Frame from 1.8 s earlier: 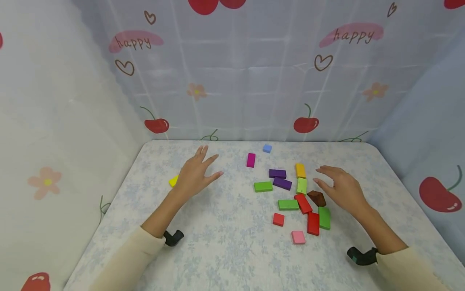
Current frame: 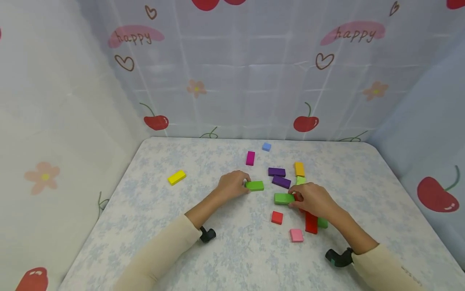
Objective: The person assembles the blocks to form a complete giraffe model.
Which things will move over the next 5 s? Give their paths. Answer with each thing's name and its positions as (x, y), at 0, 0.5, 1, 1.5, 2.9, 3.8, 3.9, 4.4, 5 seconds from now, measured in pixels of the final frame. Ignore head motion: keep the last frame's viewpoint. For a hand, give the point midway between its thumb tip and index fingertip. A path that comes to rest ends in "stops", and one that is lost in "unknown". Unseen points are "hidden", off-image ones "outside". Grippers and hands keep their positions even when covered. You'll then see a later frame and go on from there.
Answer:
green rectangular block: (254, 186) (236, 190) (225, 192) stops
green rectangular block: (284, 199) (259, 205) (239, 210) (237, 213) (222, 201) stops
left hand: (252, 188) (234, 192) (223, 193) (221, 191) (220, 188) (221, 190) stops
right hand: (290, 201) (267, 209) (246, 212) (244, 215) (231, 206) (231, 204) (231, 204) (236, 198) (278, 181)

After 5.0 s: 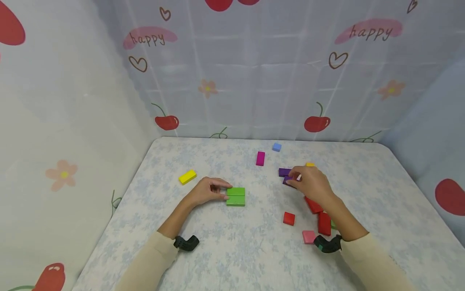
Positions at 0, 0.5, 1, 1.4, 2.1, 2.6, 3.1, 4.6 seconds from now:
purple rectangular block: (289, 182) (291, 182) (288, 181) (271, 190) (258, 193) (253, 192) stops
purple rectangular block: (286, 172) (286, 172) (286, 172) (286, 172) (286, 172) (286, 172) (286, 172) (279, 181)
right hand: (290, 181) (296, 185) (292, 184) (275, 191) (261, 194) (258, 193) (266, 185) (285, 183)

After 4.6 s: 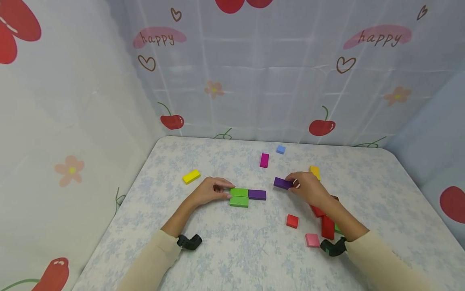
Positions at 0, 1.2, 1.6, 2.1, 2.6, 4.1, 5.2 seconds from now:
purple rectangular block: (283, 184) (262, 206) (260, 206) (258, 202) stops
right hand: (289, 186) (268, 209) (267, 209) (265, 205) (265, 205) (317, 200) (310, 208)

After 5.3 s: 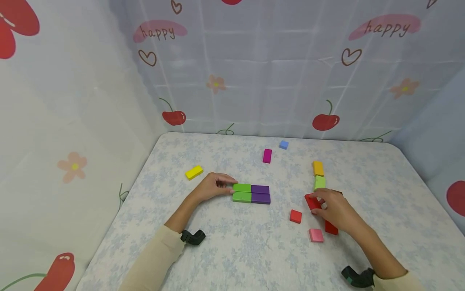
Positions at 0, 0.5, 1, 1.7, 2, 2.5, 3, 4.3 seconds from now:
red rectangular block: (313, 203) (308, 205) (302, 198) (281, 201) (264, 214) (257, 217) (258, 218) (237, 211)
right hand: (312, 205) (309, 206) (304, 200) (282, 205) (265, 216) (257, 220) (265, 223) (240, 216)

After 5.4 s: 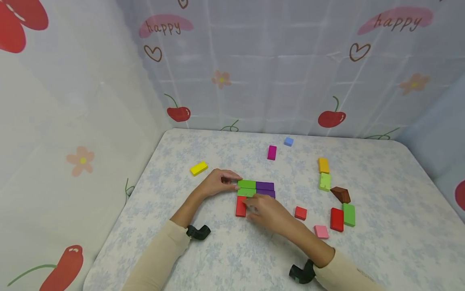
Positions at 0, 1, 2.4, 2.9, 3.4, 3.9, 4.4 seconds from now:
red rectangular block: (337, 219) (337, 219) (324, 213) (294, 220) (280, 227) (279, 226) (275, 221)
right hand: (248, 211) (318, 209) (324, 216) (296, 223) (281, 229) (283, 232) (279, 227)

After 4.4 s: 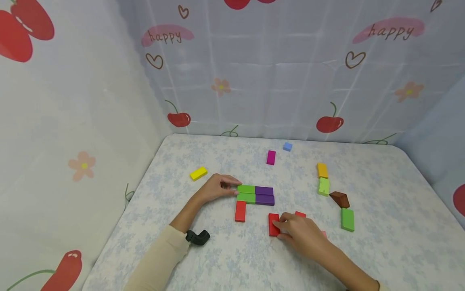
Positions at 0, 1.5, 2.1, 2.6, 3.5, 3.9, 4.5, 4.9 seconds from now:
red rectangular block: (274, 225) (271, 214) stops
small red square block: (300, 215) (300, 215) (300, 215) (300, 215) (299, 216) (291, 214) (272, 222) (256, 231)
right hand: (278, 231) (274, 219) (275, 219) (288, 204) (301, 219) (294, 217) (275, 225) (258, 234)

